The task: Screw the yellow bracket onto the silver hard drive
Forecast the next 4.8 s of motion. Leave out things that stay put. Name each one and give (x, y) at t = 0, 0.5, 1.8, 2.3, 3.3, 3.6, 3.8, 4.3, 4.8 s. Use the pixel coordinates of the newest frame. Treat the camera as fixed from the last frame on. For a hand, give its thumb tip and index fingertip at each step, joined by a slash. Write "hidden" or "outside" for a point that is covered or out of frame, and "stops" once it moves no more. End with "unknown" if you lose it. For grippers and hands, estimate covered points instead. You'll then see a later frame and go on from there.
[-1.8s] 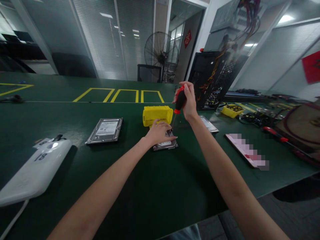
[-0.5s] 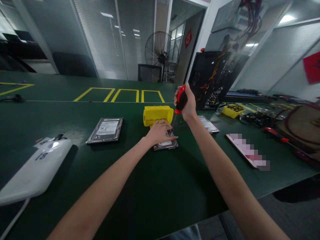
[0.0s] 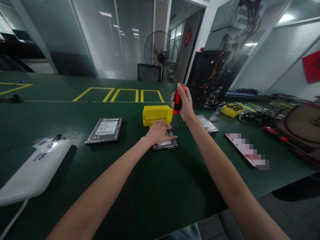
left hand: (178, 137)/(172, 130) (177, 136)/(171, 129) (171, 127)/(171, 128) stops
right hand: (181, 86)/(177, 89) (190, 83)/(178, 88) (185, 83)/(172, 88) (176, 89)/(178, 89) (173, 90)/(173, 92) (171, 91)/(172, 92) (171, 90)/(171, 91) (175, 88)/(178, 90) (179, 86)/(181, 91)

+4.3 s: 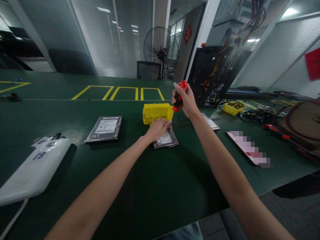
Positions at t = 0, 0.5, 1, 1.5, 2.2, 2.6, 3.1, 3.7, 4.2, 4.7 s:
left hand: (171, 123)/(171, 129) (171, 124)/(171, 128) (171, 124)/(171, 128) (171, 123)/(171, 128) (171, 123)/(171, 128) (170, 124)/(171, 128) (174, 132)/(172, 127) (177, 140)/(173, 125) stops
right hand: (176, 84)/(178, 87) (180, 83)/(182, 88) (179, 84)/(181, 88) (180, 84)/(179, 87) (188, 80)/(182, 88) (194, 78)/(179, 85) (193, 78)/(181, 87) (186, 79)/(177, 88) (190, 78)/(180, 89) (193, 76)/(178, 88)

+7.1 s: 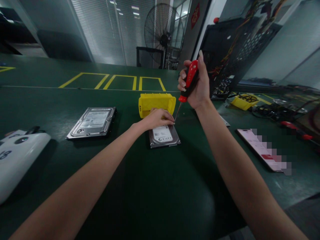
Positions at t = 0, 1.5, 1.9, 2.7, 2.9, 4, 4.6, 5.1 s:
left hand: (173, 123)/(174, 123) (174, 123)/(175, 124) (175, 129)/(174, 122) (180, 136)/(174, 122) stops
right hand: (207, 48)/(186, 65) (199, 53)/(184, 64) (200, 50)/(183, 65) (184, 59)/(183, 67) (186, 57)/(183, 63) (178, 61)/(180, 66) (195, 51)/(179, 63) (183, 58)/(184, 68)

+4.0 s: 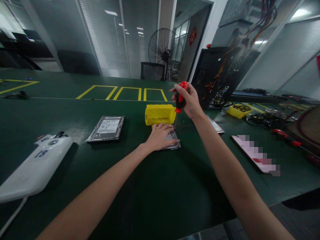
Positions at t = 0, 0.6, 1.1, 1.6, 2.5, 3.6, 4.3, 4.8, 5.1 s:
right hand: (177, 86)/(179, 87) (188, 79)/(178, 84) (181, 84)/(182, 88) (190, 77)/(177, 86) (191, 78)/(178, 86) (191, 78)/(179, 88) (182, 83)/(181, 86) (183, 82)/(178, 88) (180, 84)/(183, 89)

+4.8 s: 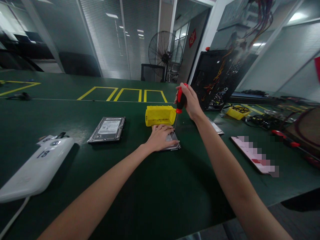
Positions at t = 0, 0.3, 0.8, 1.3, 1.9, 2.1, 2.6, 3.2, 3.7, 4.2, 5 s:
right hand: (183, 84)/(178, 90) (180, 86)/(183, 90) (188, 82)/(180, 89) (184, 85)/(185, 89) (179, 87)/(180, 89) (179, 89)/(183, 91) (183, 85)/(182, 89) (187, 83)/(184, 91) (186, 84)/(186, 90) (183, 86)/(182, 90) (196, 77)/(181, 89)

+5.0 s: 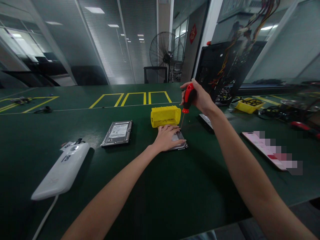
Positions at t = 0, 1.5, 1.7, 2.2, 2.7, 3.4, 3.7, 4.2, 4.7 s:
right hand: (196, 75)/(183, 88) (183, 88)/(186, 91) (191, 79)/(184, 90) (190, 80)/(180, 91) (184, 87)/(185, 90) (184, 85)/(184, 89) (193, 78)/(183, 86) (186, 84)/(187, 88) (182, 93)/(185, 82)

